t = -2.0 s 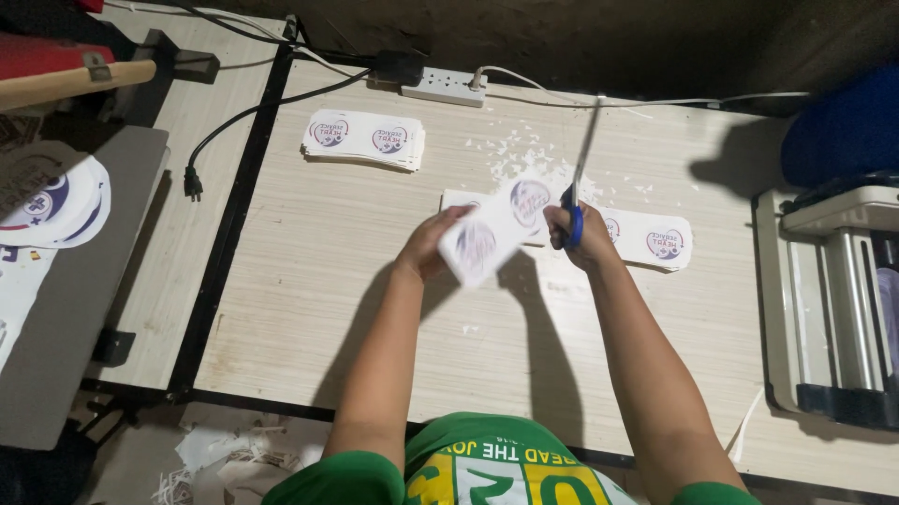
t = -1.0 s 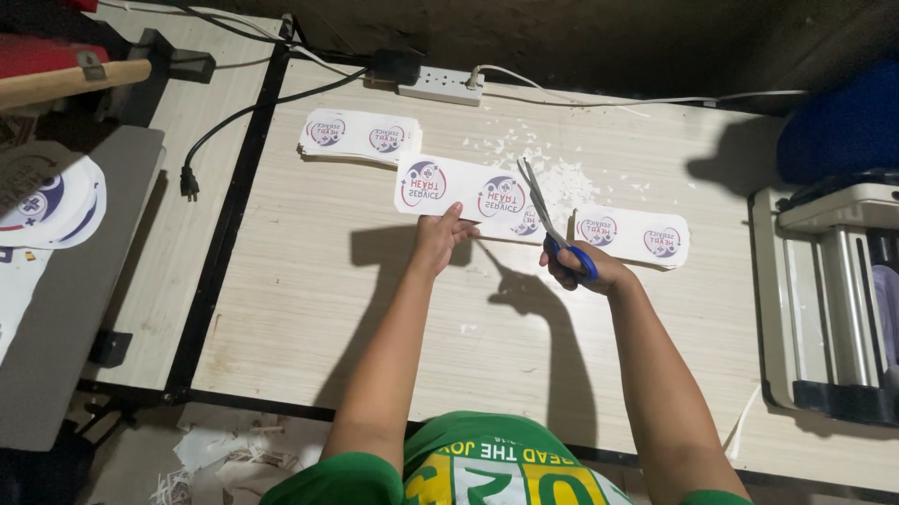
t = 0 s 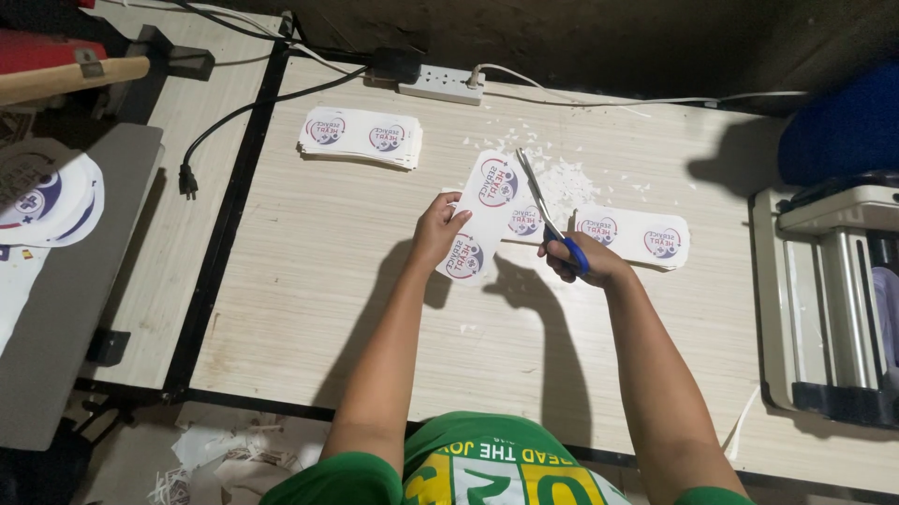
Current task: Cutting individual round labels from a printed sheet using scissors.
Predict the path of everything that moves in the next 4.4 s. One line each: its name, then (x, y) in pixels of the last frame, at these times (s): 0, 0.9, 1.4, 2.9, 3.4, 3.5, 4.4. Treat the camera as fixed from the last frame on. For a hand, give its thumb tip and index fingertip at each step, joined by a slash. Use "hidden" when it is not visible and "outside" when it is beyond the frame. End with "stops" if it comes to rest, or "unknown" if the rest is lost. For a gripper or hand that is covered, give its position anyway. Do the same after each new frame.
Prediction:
blue-handled scissors: (548, 222) (694, 228) (705, 231) (511, 219) (513, 219) (513, 219) (505, 220)
white sheet with two round logos: (480, 219) (630, 239) (656, 232) (634, 234) stops
left hand: (470, 212)/(465, 199) (576, 231)/(584, 226) (598, 239)/(604, 224) (440, 230)/(441, 226) stops
right hand: (551, 242)/(542, 255) (673, 248)/(673, 239) (690, 257)/(702, 246) (521, 249)/(527, 237) (521, 249)/(527, 236) (521, 249)/(527, 236) (519, 239)/(522, 228)

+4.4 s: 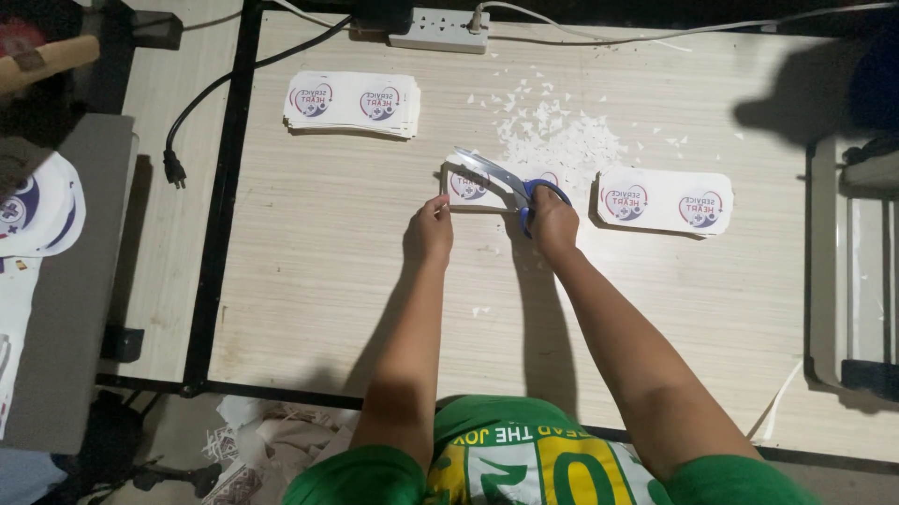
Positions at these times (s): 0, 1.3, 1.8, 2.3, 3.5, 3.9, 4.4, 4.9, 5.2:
blue-handled scissors: (515, 187) (518, 199) (567, 145) (558, 202) (556, 209) (579, 200) (589, 170) (593, 142) (565, 185)
white sheet with two round logos: (503, 189) (504, 183) (559, 141) (460, 156) (504, 170) (506, 175) (509, 191) (492, 164) (479, 154)
left hand: (444, 205)/(445, 200) (508, 224)/(507, 206) (529, 197)/(517, 184) (469, 179)/(476, 176) (489, 191)/(481, 167) (488, 196)/(484, 170) (484, 207)/(481, 182) (491, 199)/(497, 189) (462, 175)/(471, 175)
right hand: (533, 207)/(535, 194) (538, 212)/(534, 201) (557, 175)/(553, 173) (530, 227)/(535, 221) (554, 232)/(541, 239) (586, 223)/(566, 233) (566, 194)/(566, 199) (551, 164)/(564, 165) (538, 204)/(541, 210)

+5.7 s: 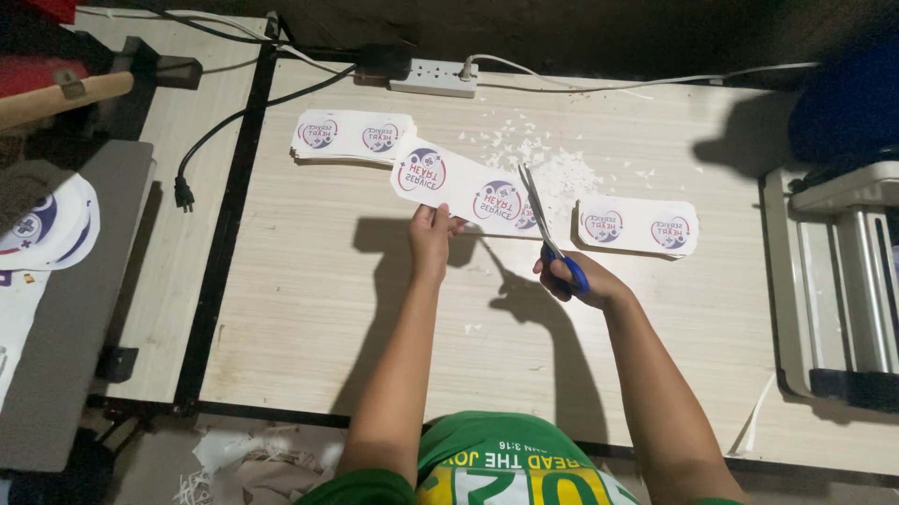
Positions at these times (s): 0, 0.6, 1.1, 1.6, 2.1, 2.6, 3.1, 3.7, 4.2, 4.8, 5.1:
blue-handled scissors: (546, 240) (545, 242) (560, 220) (563, 218) (566, 203) (661, 187) (721, 224) (632, 214) (493, 221) (494, 212) (495, 212)
white sheet with two round logos: (459, 188) (453, 187) (489, 223) (491, 227) (491, 236) (574, 230) (645, 234) stops
left hand: (445, 204)/(453, 200) (439, 204)/(447, 200) (466, 216)/(465, 205) (468, 217)/(468, 206) (469, 223)/(470, 212) (538, 239)/(536, 224) (610, 219)/(615, 201) (504, 215)/(505, 204) (435, 236)/(433, 226) (438, 239)/(439, 224) (442, 244)/(440, 226)
right hand: (557, 262)/(538, 272) (545, 265)/(540, 276) (568, 247)/(553, 255) (565, 248)/(562, 255) (559, 230)/(556, 228) (630, 211)/(635, 214) (695, 240)/(709, 243) (631, 223)/(630, 224) (512, 242)/(514, 233) (507, 236)/(513, 225) (500, 232)/(511, 222)

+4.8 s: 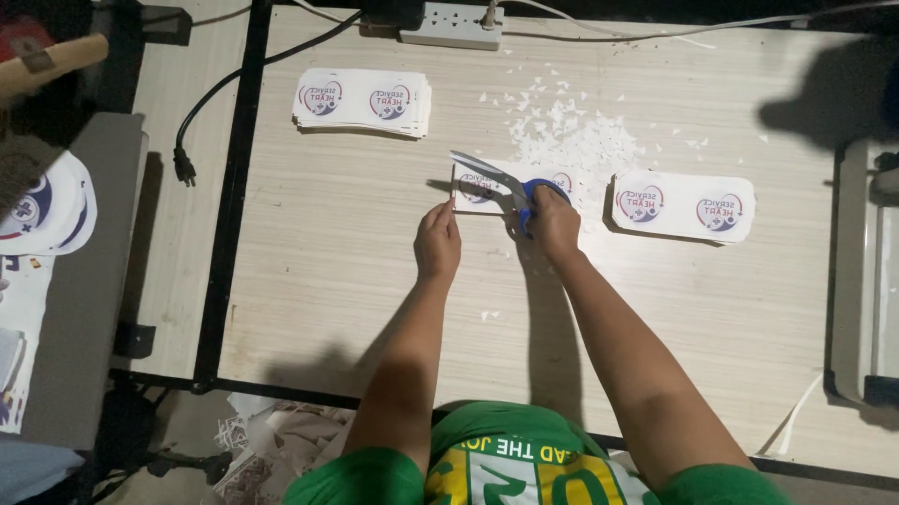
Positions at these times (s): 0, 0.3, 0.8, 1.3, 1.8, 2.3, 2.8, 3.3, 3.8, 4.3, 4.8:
blue-handled scissors: (515, 185) (516, 186) (516, 186) (521, 182) (535, 173) (558, 154) (589, 213) (552, 245) (553, 241) (563, 242) (603, 211)
white sheet with two round logos: (513, 189) (513, 189) (513, 189) (513, 189) (516, 191) (548, 143) (462, 177) (464, 178) (464, 179) (500, 188) (518, 207)
left hand: (453, 216)/(454, 199) (457, 220)/(455, 200) (461, 211)/(455, 205) (464, 210)/(456, 203) (465, 211)/(458, 202) (523, 201)/(511, 180) (471, 184)/(480, 172) (473, 182)/(483, 169) (471, 182)/(484, 171) (498, 198)/(494, 182) (510, 221)/(513, 203)
right hand: (529, 212)/(536, 201) (521, 208)/(533, 197) (530, 210)/(536, 196) (532, 206)/(542, 199) (552, 192)/(553, 187) (567, 186)/(570, 170) (569, 243)/(566, 229) (560, 281)/(536, 276) (558, 277)/(538, 276) (564, 274)/(551, 275) (617, 245)/(589, 246)

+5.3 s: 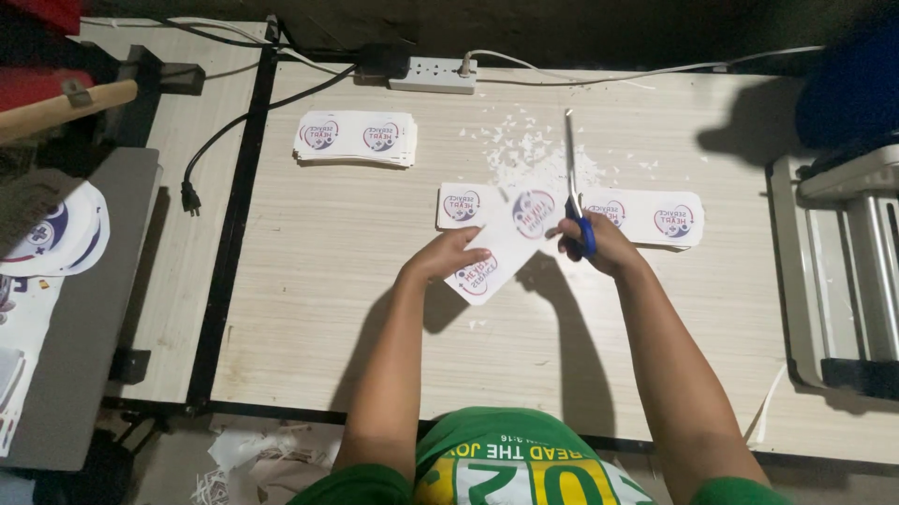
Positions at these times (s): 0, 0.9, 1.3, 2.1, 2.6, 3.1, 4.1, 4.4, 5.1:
blue-handled scissors: (573, 198) (553, 232) (545, 233) (557, 191) (563, 197) (676, 175) (651, 205) (519, 206) (501, 211)
white sheet with two round logos: (503, 243) (458, 185) (459, 185) (490, 204) (496, 220) (591, 214) (646, 218) stops
left hand: (490, 252)/(486, 229) (466, 205)/(474, 206) (465, 205)/(473, 204) (472, 219)/(475, 201) (472, 227)/(478, 212) (544, 224)/(551, 202) (556, 217)/(558, 202) (445, 220)/(441, 209) (445, 234)/(437, 227)
right hand: (555, 223)/(555, 228) (563, 256)/(543, 263) (555, 257)/(539, 267) (570, 219)/(554, 227) (561, 228)/(558, 226) (639, 196)/(646, 196) (654, 225)/(662, 223) (533, 232)/(537, 220) (516, 234)/(520, 221)

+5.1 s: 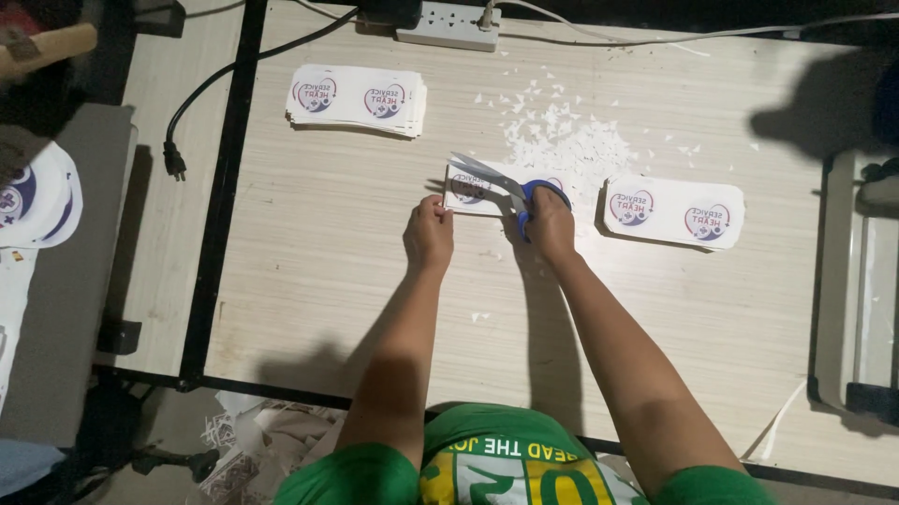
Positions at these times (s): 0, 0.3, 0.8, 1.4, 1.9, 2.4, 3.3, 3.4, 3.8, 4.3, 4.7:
blue-handled scissors: (513, 188) (513, 188) (514, 190) (582, 176) (592, 199) (591, 196) (569, 188) (572, 186) (597, 122) (604, 124) (593, 179)
white sheet with two round logos: (503, 192) (503, 192) (504, 191) (503, 170) (486, 156) (474, 155) (485, 205) (485, 205) (509, 232) (487, 157) (467, 151)
left hand: (450, 211)/(441, 202) (451, 210)/(444, 200) (461, 200)/(446, 194) (469, 179)/(479, 181) (448, 160)/(460, 155) (443, 157)/(450, 146) (468, 165)/(466, 151) (467, 164)/(467, 150) (496, 177)/(506, 168) (495, 164)/(503, 163) (472, 159)/(480, 159)
right hand: (528, 214)/(534, 201) (530, 216)/(534, 201) (529, 216)/(534, 202) (556, 213)/(570, 204) (606, 235)/(577, 233) (589, 231)/(580, 229) (575, 229)/(570, 223) (572, 225)/(574, 225) (561, 168)/(570, 169) (568, 155)/(577, 152) (599, 221)/(578, 216)

